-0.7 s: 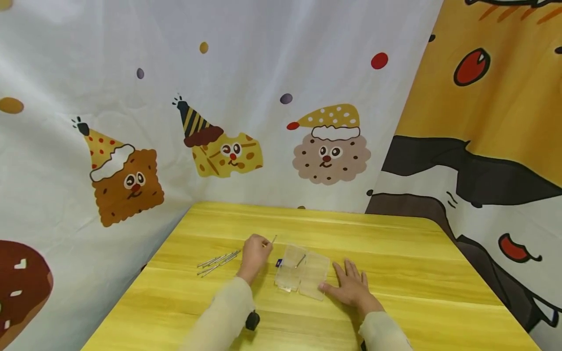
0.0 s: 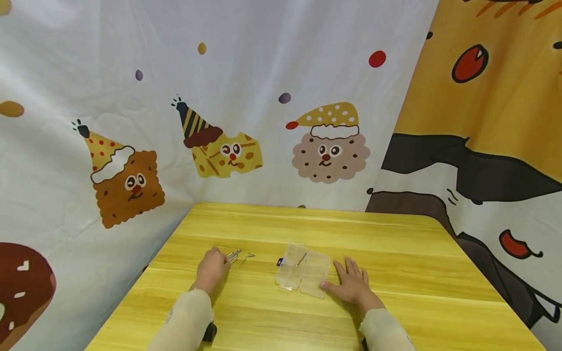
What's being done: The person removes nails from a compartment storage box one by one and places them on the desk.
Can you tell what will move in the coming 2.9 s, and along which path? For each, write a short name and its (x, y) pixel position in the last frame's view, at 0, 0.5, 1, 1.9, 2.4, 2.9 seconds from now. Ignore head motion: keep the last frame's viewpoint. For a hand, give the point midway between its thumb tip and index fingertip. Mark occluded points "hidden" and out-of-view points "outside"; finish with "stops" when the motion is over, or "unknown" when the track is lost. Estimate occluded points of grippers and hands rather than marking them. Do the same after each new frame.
left hand: (228, 268) (253, 253) (299, 252) (298, 266) (301, 260) unknown

